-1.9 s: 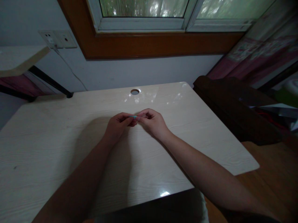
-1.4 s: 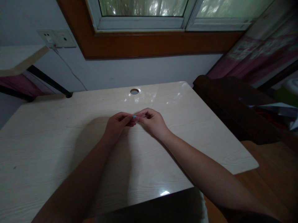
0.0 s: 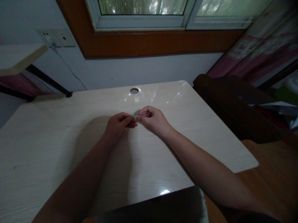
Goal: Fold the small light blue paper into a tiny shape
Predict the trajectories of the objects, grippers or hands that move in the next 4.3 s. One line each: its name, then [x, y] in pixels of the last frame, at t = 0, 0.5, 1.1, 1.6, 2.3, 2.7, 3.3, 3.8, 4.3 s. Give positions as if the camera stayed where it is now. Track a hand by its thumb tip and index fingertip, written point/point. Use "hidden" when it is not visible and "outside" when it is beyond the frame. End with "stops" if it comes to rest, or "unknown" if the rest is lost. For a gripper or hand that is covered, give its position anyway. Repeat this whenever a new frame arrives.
small light blue paper: [135, 118] [136, 117] [137, 118] [139, 115] [137, 113] [141, 115] [139, 117] [136, 114] [135, 116]
right hand: [137, 118]/[140, 115] [138, 117]/[141, 114] [138, 118]/[141, 115] [141, 116]/[144, 112] [138, 117]/[138, 116] [138, 117]/[137, 118] [140, 112]/[140, 118] [138, 116]/[138, 119] [137, 118]/[136, 120]

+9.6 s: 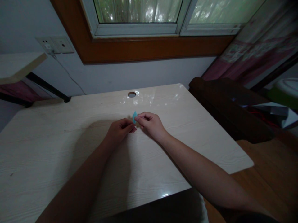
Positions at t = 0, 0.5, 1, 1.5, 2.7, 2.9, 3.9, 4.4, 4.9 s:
left hand: [135, 126]/[134, 127] [134, 123]/[133, 125] [133, 123]/[131, 122] [133, 123]/[128, 119] [133, 124]/[129, 121] [133, 124]/[129, 122] [131, 124]/[130, 123] [130, 121]/[130, 121] [133, 123]/[129, 121]

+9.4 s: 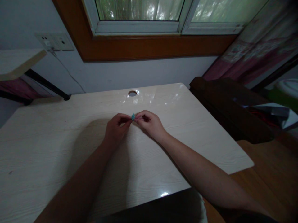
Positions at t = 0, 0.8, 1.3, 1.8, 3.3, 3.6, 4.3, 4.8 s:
right hand: [135, 120]/[136, 119] [134, 120]/[137, 119] [135, 119]/[136, 119] [135, 119]/[137, 118] [132, 122]/[132, 124] [132, 122]/[133, 123] [131, 123]/[132, 124] [132, 124]/[133, 127]

